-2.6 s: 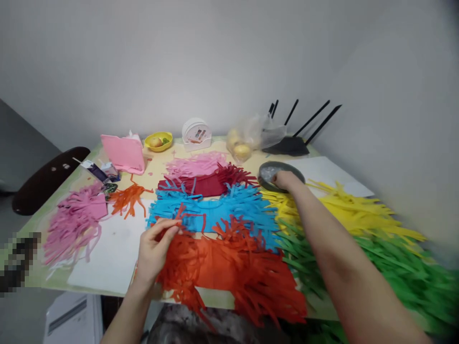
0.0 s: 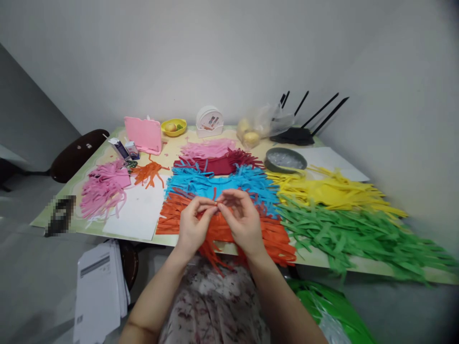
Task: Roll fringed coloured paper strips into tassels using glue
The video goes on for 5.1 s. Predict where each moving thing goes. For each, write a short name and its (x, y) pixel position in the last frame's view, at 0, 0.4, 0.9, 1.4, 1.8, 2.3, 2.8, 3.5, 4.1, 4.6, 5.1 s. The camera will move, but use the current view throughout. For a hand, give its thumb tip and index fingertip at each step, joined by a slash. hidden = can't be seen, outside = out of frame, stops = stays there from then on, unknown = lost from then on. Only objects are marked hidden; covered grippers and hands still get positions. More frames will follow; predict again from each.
orange paper tassel: (209, 235) (208, 236) (204, 234) (113, 208) (119, 207) (125, 204) stops
left hand: (215, 207)/(215, 206) (211, 207)/(210, 208) (210, 210)/(211, 208) (110, 201)/(114, 197) (145, 195)/(149, 195) (216, 199)/(218, 200) (216, 205)/(216, 195) (222, 202)/(220, 197) (221, 201)/(221, 195) stops
right hand: (220, 205)/(223, 195) (217, 206)/(219, 197) (218, 202)/(220, 209) (215, 212)/(212, 209) (237, 197)/(235, 198) (243, 201)/(240, 197) (226, 202)/(221, 199) (227, 197)/(228, 194) stops

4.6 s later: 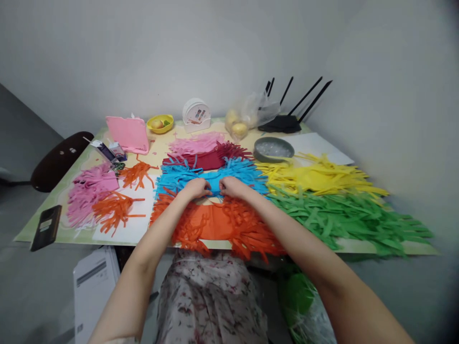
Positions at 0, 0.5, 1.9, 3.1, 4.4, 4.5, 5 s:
blue fringed paper sheet: (214, 183) (214, 183) hidden (213, 195) (217, 208) (217, 207) (213, 205)
right hand: (218, 193)/(218, 189) (218, 193)/(218, 189) (211, 188)/(208, 182) (249, 199)/(225, 196) (223, 203)/(228, 206) (223, 203)/(227, 207) (225, 203)/(232, 205)

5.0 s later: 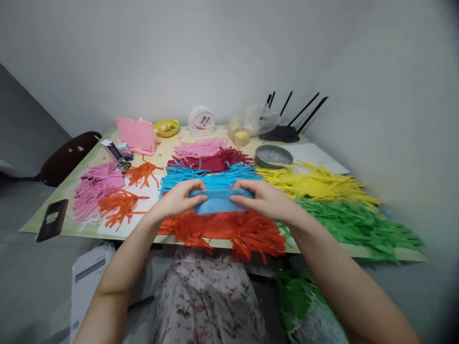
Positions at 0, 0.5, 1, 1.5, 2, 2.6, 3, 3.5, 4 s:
blue fringed paper sheet: (218, 201) (216, 197) (217, 199) (218, 197) (219, 197) (219, 201) (220, 199) (222, 208) (237, 217)
left hand: (209, 197)/(204, 198) (199, 194)/(201, 196) (201, 197)/(196, 202) (204, 196)/(199, 196) (201, 195)/(202, 200) (206, 200)/(204, 202) (205, 200)/(209, 203) (211, 208)/(217, 210) (213, 205)/(221, 205)
right hand: (229, 198)/(236, 201) (236, 199)/(233, 199) (236, 200)/(236, 208) (234, 199)/(238, 200) (240, 198)/(233, 202) (233, 201)/(233, 201) (236, 200)/(231, 200) (242, 210)/(231, 215) (227, 211)/(220, 209)

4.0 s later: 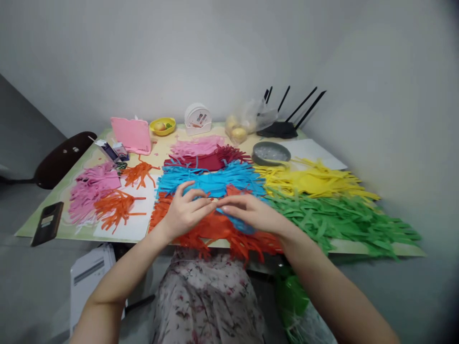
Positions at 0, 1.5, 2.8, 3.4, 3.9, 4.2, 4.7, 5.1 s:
blue fringed paper sheet: (233, 219) (207, 182) (205, 214) (201, 217) (200, 216) (194, 214) (121, 178) (133, 177)
left hand: (209, 207)/(217, 207) (192, 173)/(192, 179) (204, 206)/(206, 208) (202, 207)/(202, 206) (202, 204)/(201, 203) (183, 203)/(184, 204) (143, 167)/(145, 168) (169, 168)/(171, 168)
right hand: (222, 213)/(216, 211) (254, 152)/(257, 150) (209, 204)/(207, 205) (204, 203)/(205, 203) (209, 196)/(210, 203) (208, 198)/(206, 202) (218, 193)/(215, 193) (222, 193)/(220, 193)

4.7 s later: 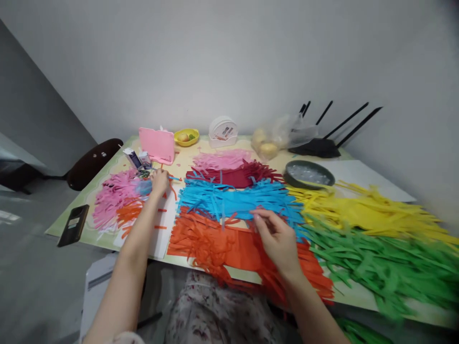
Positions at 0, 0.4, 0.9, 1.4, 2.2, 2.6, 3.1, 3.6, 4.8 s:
blue fringed paper sheet: (146, 186) (157, 186) stops
blue fringed paper sheet: (237, 202) (237, 202) (238, 197) (183, 171) (243, 222) (248, 215) (249, 212) (267, 221) (266, 243)
left hand: (166, 176)/(169, 177) (194, 180)/(195, 180) (231, 196)/(234, 194) (168, 155)/(168, 155) (219, 226)/(233, 220) (217, 214)/(231, 209) (220, 214)/(232, 206) (265, 229)/(264, 212) (255, 239)/(237, 236)
right hand: (255, 217)/(249, 216) (254, 215)/(251, 214) (239, 215)/(234, 208) (244, 199)/(244, 192) (282, 237)/(251, 221) (300, 225)/(271, 208) (292, 221)/(269, 209) (305, 227)/(273, 218) (276, 240)/(291, 251)

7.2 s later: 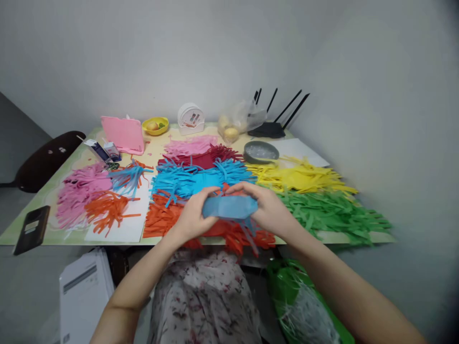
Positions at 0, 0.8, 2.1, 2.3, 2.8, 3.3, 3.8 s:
blue fringed paper sheet: (230, 207) (222, 204) (214, 198) (214, 197) (211, 195) stops
left hand: (218, 216)/(224, 193) (192, 207)/(204, 208) (198, 193)/(199, 191) (193, 193)/(196, 198) (196, 196)/(186, 204) (197, 193)/(191, 193) (192, 193)/(191, 197)
right hand: (238, 205)/(225, 198) (246, 205)/(240, 208) (234, 195)/(229, 193) (236, 195)/(230, 200) (230, 191)/(230, 199) (225, 192)/(225, 192) (229, 193)/(224, 197)

